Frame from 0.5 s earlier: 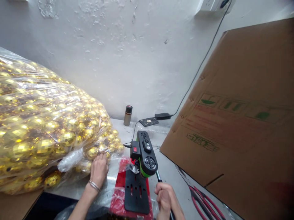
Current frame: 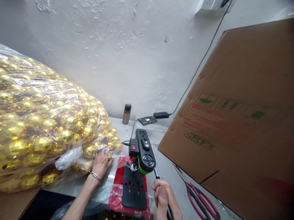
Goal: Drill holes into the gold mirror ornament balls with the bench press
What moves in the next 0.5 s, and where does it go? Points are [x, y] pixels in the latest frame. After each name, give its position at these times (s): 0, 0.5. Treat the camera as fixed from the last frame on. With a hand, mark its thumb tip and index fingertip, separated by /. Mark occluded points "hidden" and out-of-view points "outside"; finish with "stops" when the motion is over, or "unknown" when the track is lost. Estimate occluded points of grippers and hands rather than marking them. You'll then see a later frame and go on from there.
drill press lever with black grip: [162, 191] [170, 189]
left hand: [112, 157]/[110, 152] [123, 174]/[121, 167]
right hand: [162, 186]/[154, 200] [164, 175]/[157, 188]

